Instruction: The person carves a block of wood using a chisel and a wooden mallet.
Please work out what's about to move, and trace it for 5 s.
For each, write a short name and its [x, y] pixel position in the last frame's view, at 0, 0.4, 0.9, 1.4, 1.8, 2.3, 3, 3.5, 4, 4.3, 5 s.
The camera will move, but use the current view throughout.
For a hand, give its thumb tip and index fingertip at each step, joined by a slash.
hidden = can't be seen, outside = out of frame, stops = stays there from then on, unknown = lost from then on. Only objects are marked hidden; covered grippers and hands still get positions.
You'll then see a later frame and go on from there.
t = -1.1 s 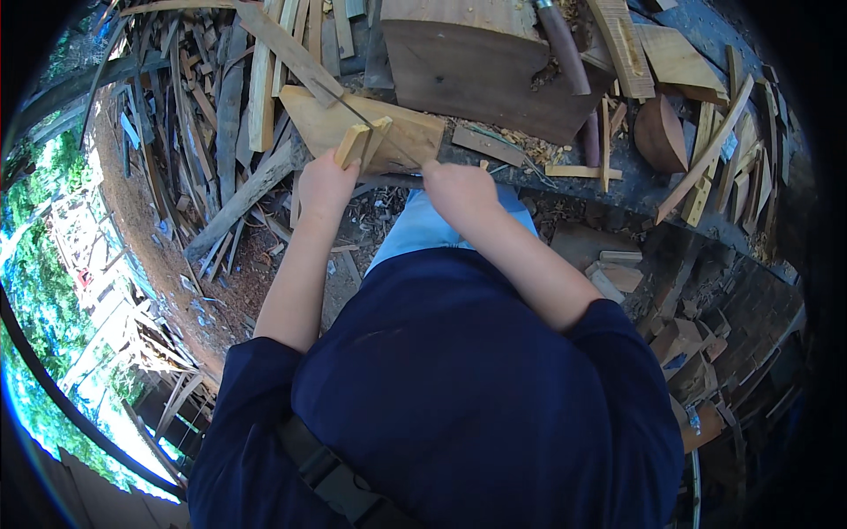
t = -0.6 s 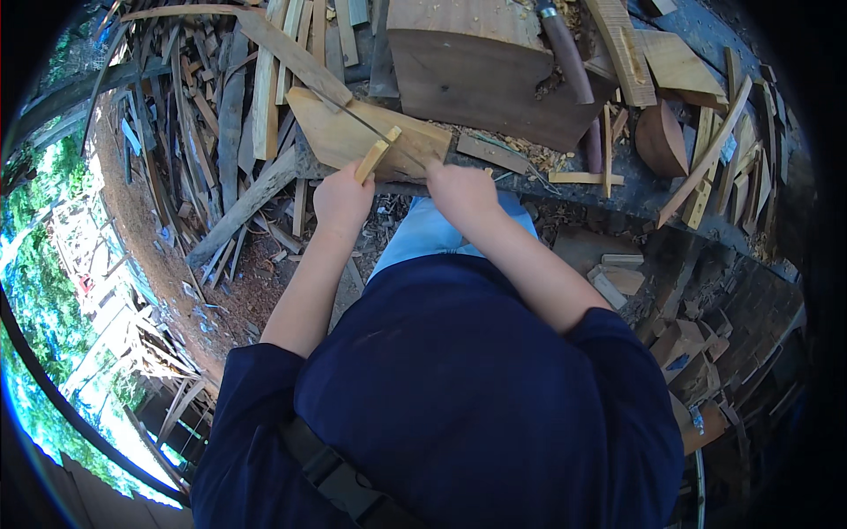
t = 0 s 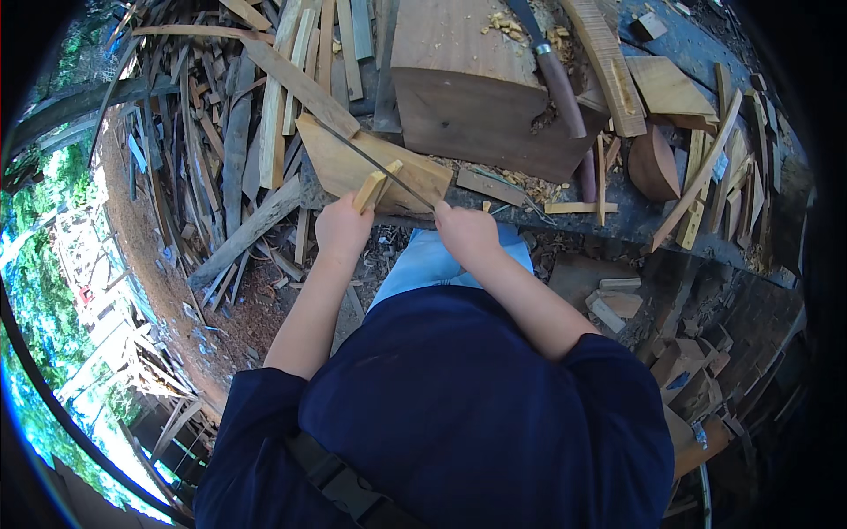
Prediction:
small yellow wooden workpiece: [375, 186] [363, 176] [343, 162] [443, 205] [448, 219] [376, 206] [317, 244] [286, 273] [226, 306] [224, 320] [266, 337]
long metal file with cloth-wrapped handle: [400, 183] [442, 166] [471, 153] stops
dark red sandpaper-wrapped stick: [588, 177] [588, 177] [592, 160] [620, 188] [470, 290] [350, 299] [265, 283] [237, 261] [184, 337] [189, 364] [238, 414]
left hand: [370, 208]/[358, 201] [359, 193]/[346, 185] [345, 184]/[335, 173] [436, 252]/[422, 220] [431, 270]/[426, 224] [368, 253]/[353, 220] [323, 283]/[303, 250] [292, 303]/[269, 274] [243, 329]/[226, 308] [246, 342]/[227, 326] [295, 363]/[267, 350]
right hand: [445, 222]/[447, 219] [477, 198]/[485, 196] [560, 176]/[574, 170] [603, 186]/[609, 174] [509, 257]/[493, 211] [429, 258]/[393, 229] [360, 256]/[310, 244] [319, 229]/[272, 206] [245, 299]/[209, 291] [244, 324]/[217, 319] [302, 352]/[265, 362]

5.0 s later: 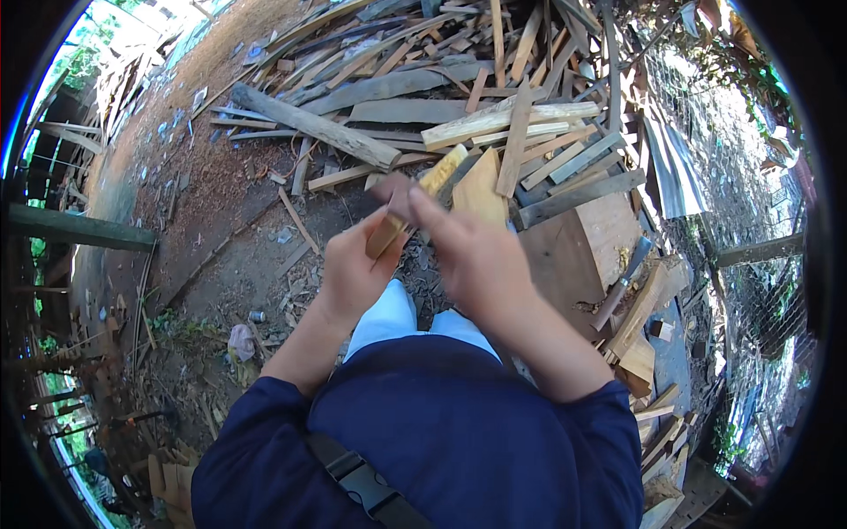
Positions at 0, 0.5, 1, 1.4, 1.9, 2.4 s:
small yellow wooden workpiece: [417, 200] [398, 204] [418, 224] [405, 231] [412, 227] [407, 245]
dark red sandpaper-wrapped stick: [398, 197] [426, 159] [570, 176] [546, 210] [541, 197] [446, 195]
left hand: [399, 235]/[396, 203] [390, 239]/[386, 207] [395, 261]/[396, 243] [385, 277]/[384, 252] [388, 289]/[392, 226] [385, 287]/[393, 241]
right hand: [450, 239]/[418, 208] [453, 200]/[431, 157] [571, 184]/[568, 166] [542, 221]/[554, 184] [530, 224]/[554, 174] [452, 231]/[451, 182]

